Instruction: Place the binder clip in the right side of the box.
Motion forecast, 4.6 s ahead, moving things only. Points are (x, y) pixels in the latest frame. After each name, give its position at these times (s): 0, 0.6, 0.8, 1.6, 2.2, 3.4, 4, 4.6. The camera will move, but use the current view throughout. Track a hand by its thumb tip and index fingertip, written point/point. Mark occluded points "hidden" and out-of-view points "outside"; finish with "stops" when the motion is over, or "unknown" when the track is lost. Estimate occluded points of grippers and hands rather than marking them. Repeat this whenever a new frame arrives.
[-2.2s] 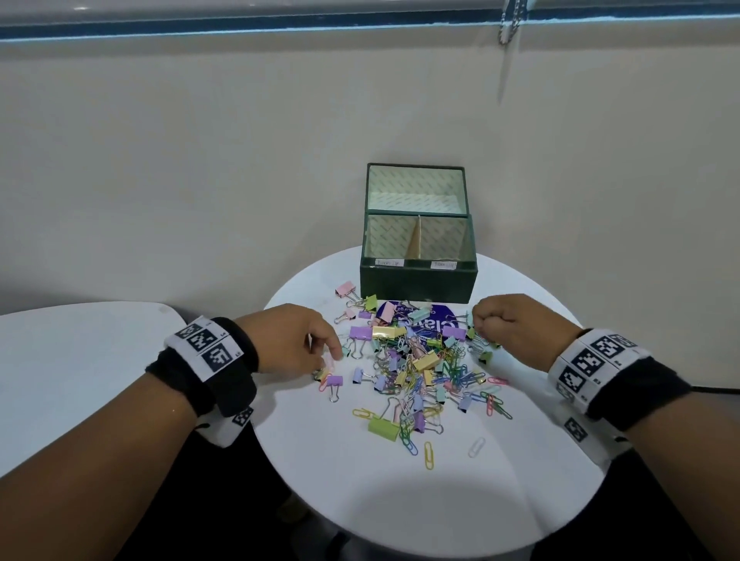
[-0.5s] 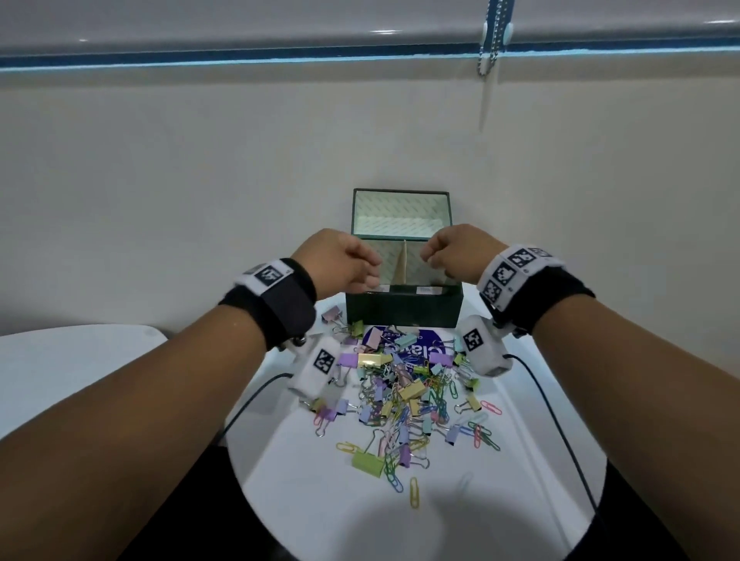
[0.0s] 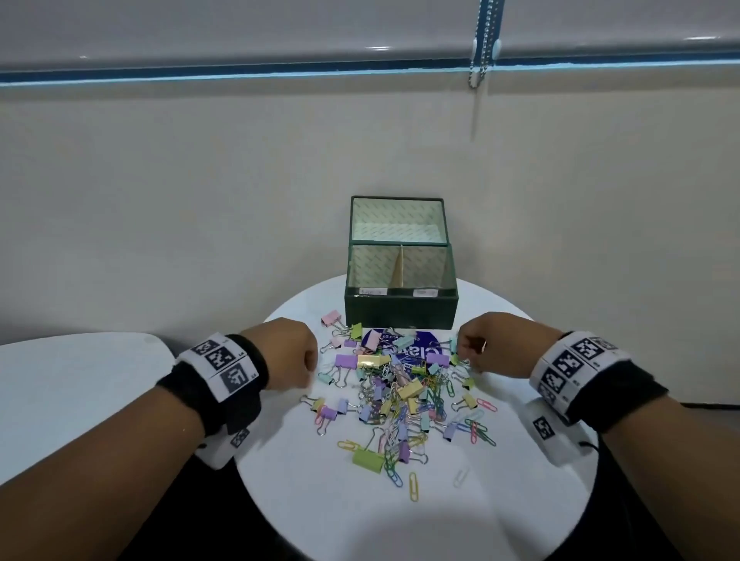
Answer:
left hand: (307, 373)/(310, 372) (326, 352)/(330, 353) (325, 323)/(318, 347) (327, 353)/(332, 338) (321, 360)/(330, 346) (347, 313)/(352, 306) (412, 263)/(427, 262) (376, 355)/(383, 347)
right hand: (480, 359)/(472, 365) (464, 371)/(466, 372) (450, 351)/(445, 359) (429, 359)/(416, 358) (430, 365)/(430, 370) (422, 361)/(410, 355) (427, 361)/(416, 353) (427, 358)/(427, 350)

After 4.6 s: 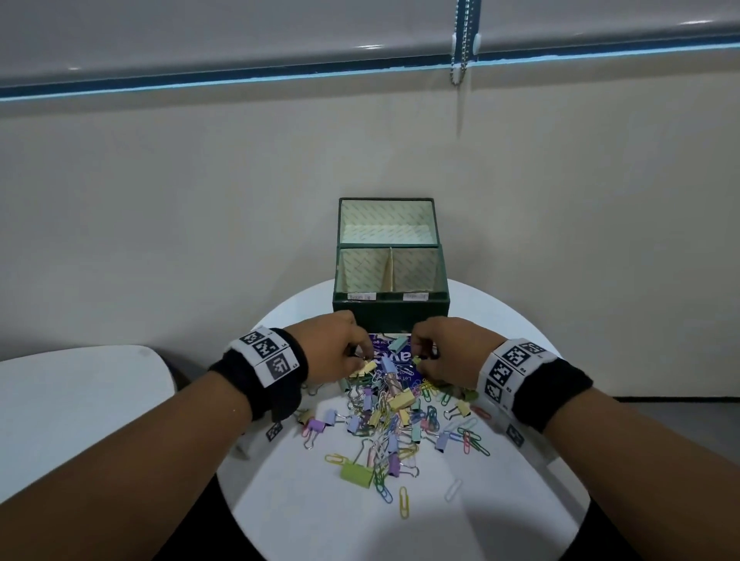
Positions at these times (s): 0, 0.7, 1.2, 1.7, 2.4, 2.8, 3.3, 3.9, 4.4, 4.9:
left hand: (365, 363)/(372, 354) (371, 369)/(376, 357) (357, 338)/(364, 339) (355, 343)/(369, 346) (365, 341)/(375, 340) (374, 377)/(374, 374) (369, 336)/(367, 341) (410, 265)/(415, 265) (331, 338)/(336, 340) (345, 375)/(344, 367)
right hand: (418, 364)/(418, 356) (417, 362)/(422, 366) (398, 369)/(411, 370) (412, 352)/(405, 344) (401, 355)/(386, 356) (409, 358)/(408, 366) (411, 352)/(406, 353) (406, 334)/(412, 339) (422, 260)/(420, 266) (375, 352)/(359, 359)

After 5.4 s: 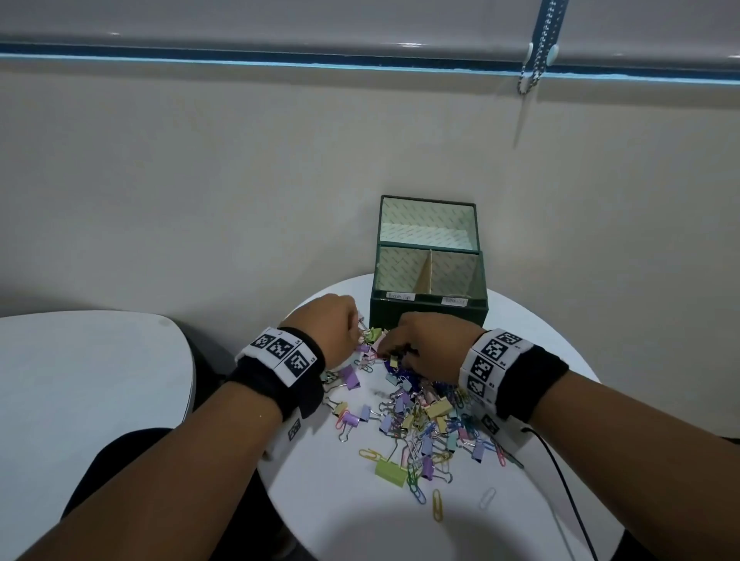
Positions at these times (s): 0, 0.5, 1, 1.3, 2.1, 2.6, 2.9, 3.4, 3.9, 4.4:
mint green clip: hidden hidden (404, 355) (441, 323) hidden hidden hidden hidden hidden hidden
pink paper clip: hidden hidden hidden hidden hidden hidden (394, 363) (410, 332) (460, 289) hidden
left hand: (359, 323)/(354, 327) (361, 354)/(363, 354) (357, 363)/(361, 371) (366, 347)/(368, 352) (383, 361)/(384, 361) (380, 363)/(379, 367) (383, 361)/(378, 366) (406, 329)/(399, 335) (457, 282)/(448, 283) (468, 377)/(457, 376)
right hand: (402, 360)/(381, 356) (438, 361)/(421, 365) (420, 363)/(425, 358) (440, 338)/(449, 329) (414, 367)/(407, 376) (416, 388)/(409, 381) (467, 281)/(459, 279) (498, 373)/(490, 375) (464, 388)/(454, 375) (484, 373)/(487, 372)

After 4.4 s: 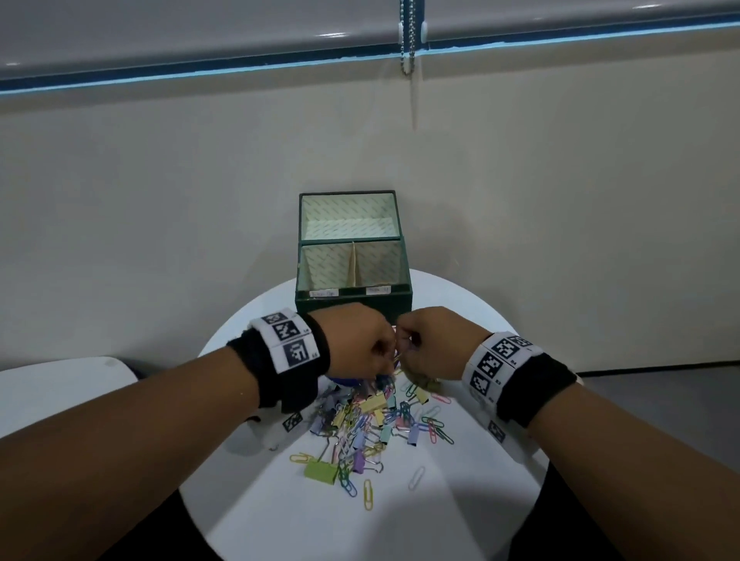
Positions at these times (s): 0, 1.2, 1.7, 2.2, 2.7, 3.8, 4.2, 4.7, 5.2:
left hand: (392, 362)/(383, 363) (369, 272)/(359, 277) (313, 280)/(310, 286) (305, 360)/(319, 352) (298, 366)/(297, 374) (297, 362)/(324, 346) (292, 361)/(323, 339) (295, 387)/(326, 349) (312, 337)/(330, 340)
right hand: (411, 355)/(410, 354) (409, 320)/(415, 338) (401, 305)/(405, 320) (381, 275)/(362, 278) (388, 389)/(375, 389) (383, 358)/(373, 358) (381, 400)/(378, 401) (385, 258)/(374, 257) (420, 347)/(402, 341)

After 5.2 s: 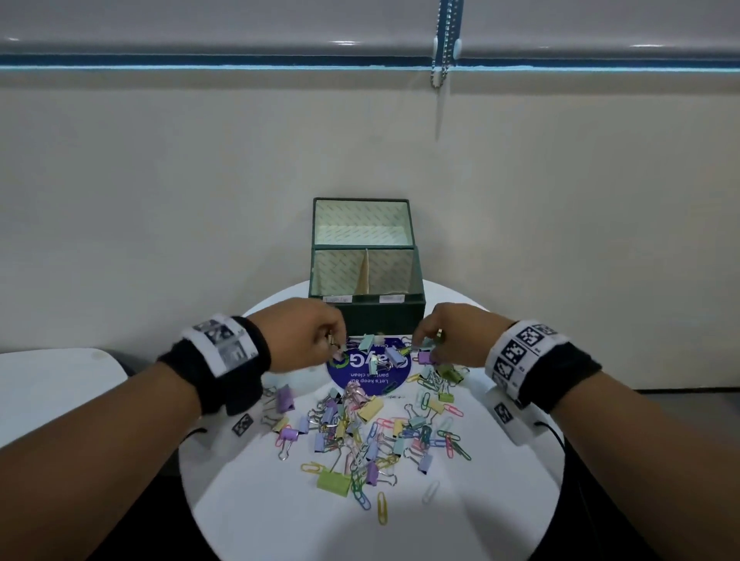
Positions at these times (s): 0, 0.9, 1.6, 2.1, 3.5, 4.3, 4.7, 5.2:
left hand: (326, 341)/(344, 346) (405, 373)/(411, 360) (396, 384)/(395, 387) (397, 382)/(399, 385) (407, 359)/(397, 366) (395, 274)/(389, 282) (360, 267)/(371, 263) (280, 429)/(303, 402)
right hand: (431, 358)/(413, 351) (438, 349)/(427, 352) (436, 348)/(430, 354) (421, 365)/(426, 360) (436, 335)/(440, 338) (436, 314)/(439, 323) (429, 310)/(434, 324) (381, 280)/(379, 264)

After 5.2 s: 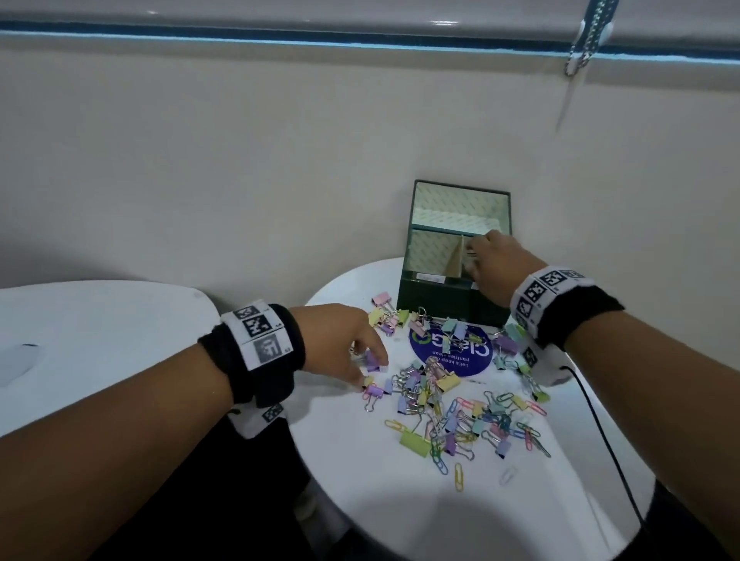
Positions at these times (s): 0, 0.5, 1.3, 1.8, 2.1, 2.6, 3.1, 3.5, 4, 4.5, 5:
yellow binder clip: (447, 382) (447, 382) (447, 382) (447, 382) (447, 382) (447, 382) (447, 382) (447, 382) (447, 382) (483, 366) (520, 350)
pink paper clip: hidden hidden hidden hidden hidden (474, 383) (500, 259) hidden hidden hidden hidden
left hand: (367, 384)/(388, 366) (378, 380)/(371, 374) (376, 388)/(380, 385) (398, 341)/(419, 357) (422, 353)/(437, 355) (427, 366)/(422, 371) (429, 345)/(424, 358) (413, 347)/(423, 350) (482, 262)/(476, 273) (500, 290)/(518, 284) (442, 363)/(431, 360)
right hand: (472, 267)/(471, 252) (423, 387)/(419, 377) (452, 374)/(450, 372) (471, 378)/(456, 367) (483, 400)/(439, 394) (480, 373)/(466, 371) (502, 259)/(492, 259) (538, 292)/(533, 294) (542, 360)/(525, 358) (499, 375)/(488, 351) (504, 349)/(497, 337)

